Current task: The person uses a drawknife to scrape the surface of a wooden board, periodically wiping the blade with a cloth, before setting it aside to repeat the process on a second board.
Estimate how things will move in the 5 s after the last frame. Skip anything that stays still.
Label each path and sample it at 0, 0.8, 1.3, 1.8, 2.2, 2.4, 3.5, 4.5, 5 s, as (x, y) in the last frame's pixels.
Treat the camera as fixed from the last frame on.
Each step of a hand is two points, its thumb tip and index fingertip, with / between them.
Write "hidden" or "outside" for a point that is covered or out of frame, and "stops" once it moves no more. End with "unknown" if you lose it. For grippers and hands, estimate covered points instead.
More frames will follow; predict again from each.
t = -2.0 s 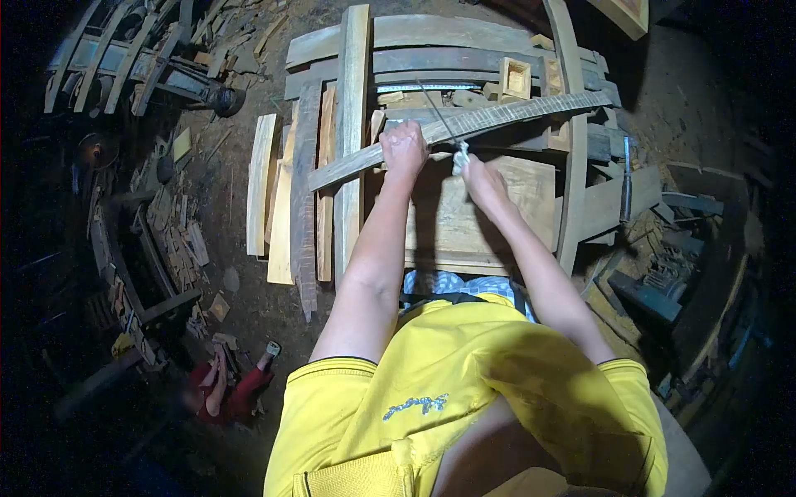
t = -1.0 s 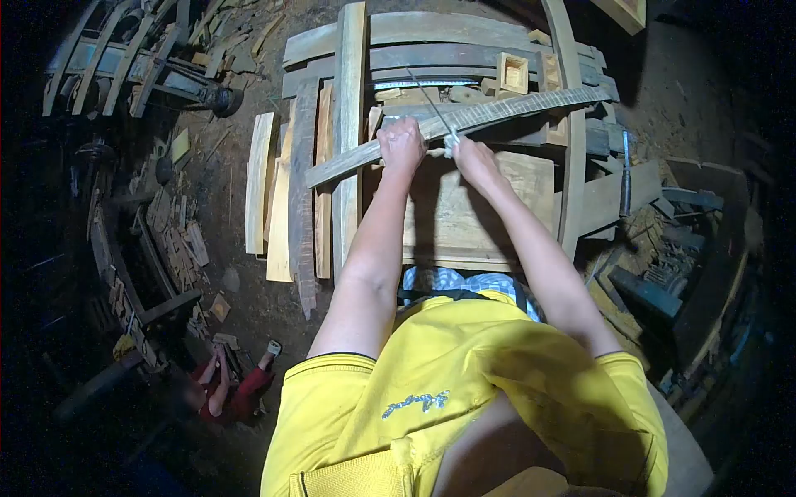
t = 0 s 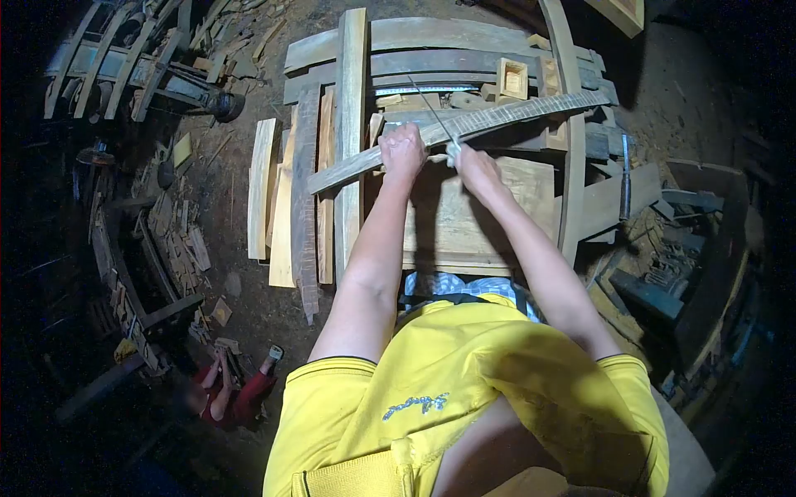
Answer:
thin metal file with cloth-wrapped handle: (440, 122) (437, 117) (443, 124) (449, 137) (449, 137) (437, 117) (453, 141) (440, 121) (438, 120)
right hand: (458, 153)/(462, 155) (454, 145)/(460, 151) (460, 160)/(464, 161) (468, 177)/(471, 177) (466, 173)/(468, 176) (453, 150)/(459, 154) (470, 181)/(473, 187) (456, 151)/(460, 154) (456, 152)/(462, 159)

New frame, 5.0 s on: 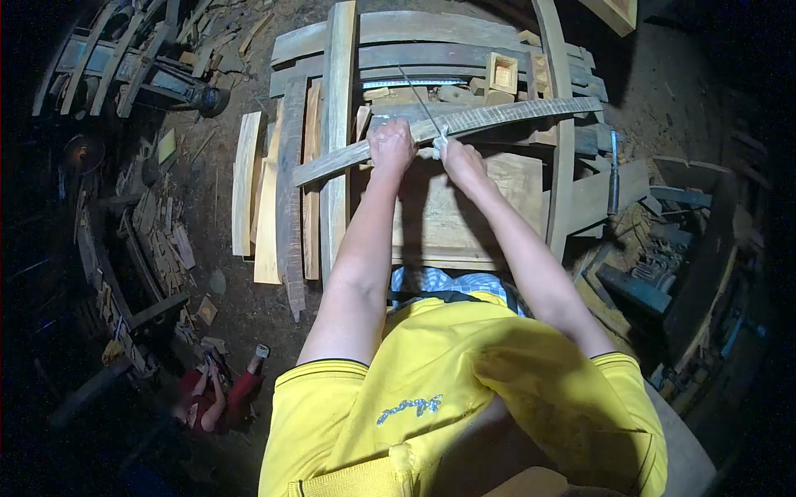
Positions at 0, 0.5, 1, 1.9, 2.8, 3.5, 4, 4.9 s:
thin metal file with cloth-wrapped handle: (428, 113) (438, 130) (444, 141) (438, 129) (427, 112) (439, 130) (427, 112) (432, 122)
right hand: (446, 146)/(451, 153) (455, 168)/(459, 172) (464, 183)/(467, 188) (457, 166)/(460, 174) (441, 138)/(446, 150) (456, 165)/(461, 173) (445, 145)/(450, 153) (443, 159)/(456, 147)

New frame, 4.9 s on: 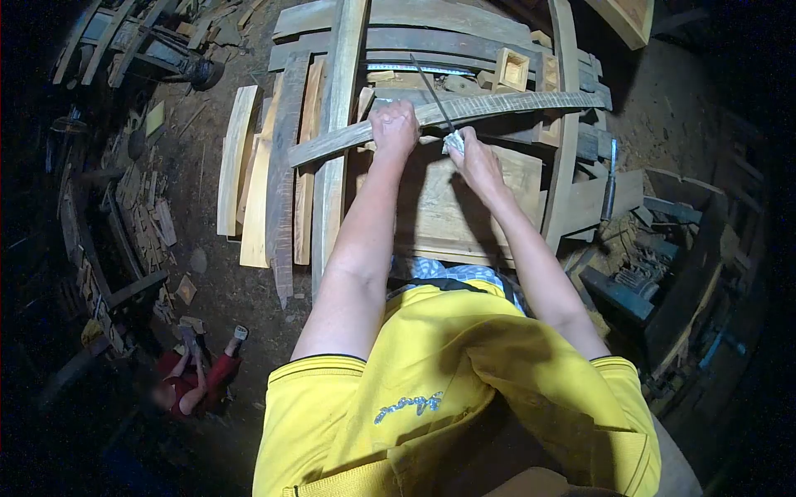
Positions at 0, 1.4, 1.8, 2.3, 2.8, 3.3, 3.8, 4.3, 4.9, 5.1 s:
thin metal file with cloth-wrapped handle: (442, 109) (437, 102) (435, 100) (436, 101) (447, 117) (450, 124) (444, 112) (436, 99) (446, 117) (440, 107)
right hand: (449, 149)/(463, 138) (449, 126)/(452, 140) (451, 128)/(451, 137) (450, 123)/(454, 140) (459, 146)/(459, 157) (464, 156)/(464, 165) (457, 139)/(463, 153) (448, 121)/(454, 139) (459, 142)/(461, 161) (453, 131)/(458, 149)

